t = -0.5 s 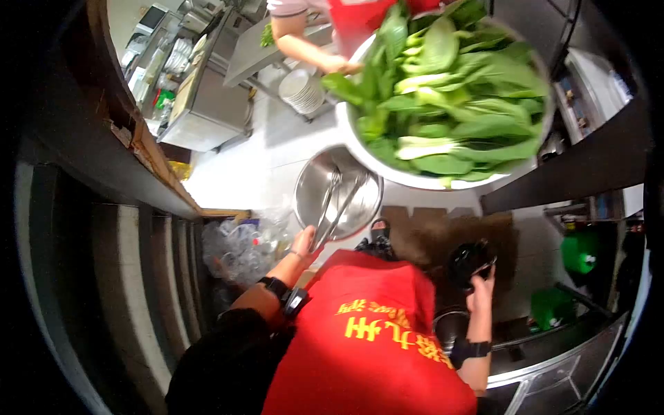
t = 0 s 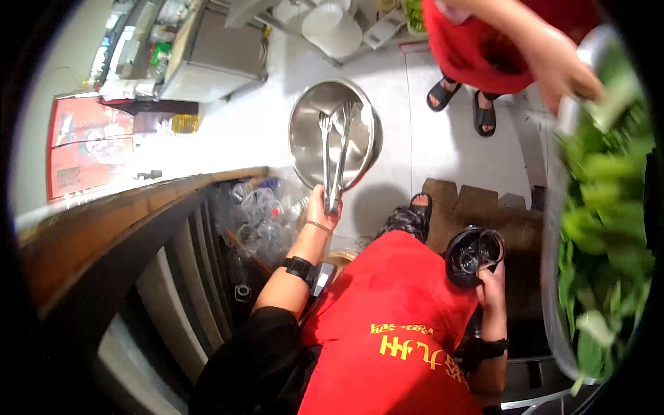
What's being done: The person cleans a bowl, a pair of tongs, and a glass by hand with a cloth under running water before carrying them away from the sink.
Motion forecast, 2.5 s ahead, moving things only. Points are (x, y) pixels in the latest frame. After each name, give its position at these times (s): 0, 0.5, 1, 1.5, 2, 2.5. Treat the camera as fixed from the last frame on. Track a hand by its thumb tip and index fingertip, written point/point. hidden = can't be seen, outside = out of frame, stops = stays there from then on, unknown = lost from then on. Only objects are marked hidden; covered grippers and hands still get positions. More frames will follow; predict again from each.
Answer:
stainless steel bowl: (332, 135) (304, 114) (277, 104) (213, 104) (163, 112) (146, 142)
metal tongs: (335, 156) (304, 127) (281, 110) (217, 107) (165, 114) (147, 142)
small black bowl: (472, 258) (421, 160) (369, 65) (252, 40) (169, 69) (150, 102)
clear drinking glass: (483, 251) (431, 153) (374, 57) (252, 33) (168, 65) (150, 99)
left hand: (323, 182)/(332, 184) (299, 148)/(302, 148) (277, 132)/(283, 129) (218, 117)/(222, 115) (164, 121)/(166, 122) (147, 143)/(149, 144)
right hand: (480, 269)/(490, 235) (427, 166)/(432, 147) (375, 66)/(378, 54) (252, 33)/(255, 30) (168, 65)/(171, 67) (150, 98)/(151, 99)

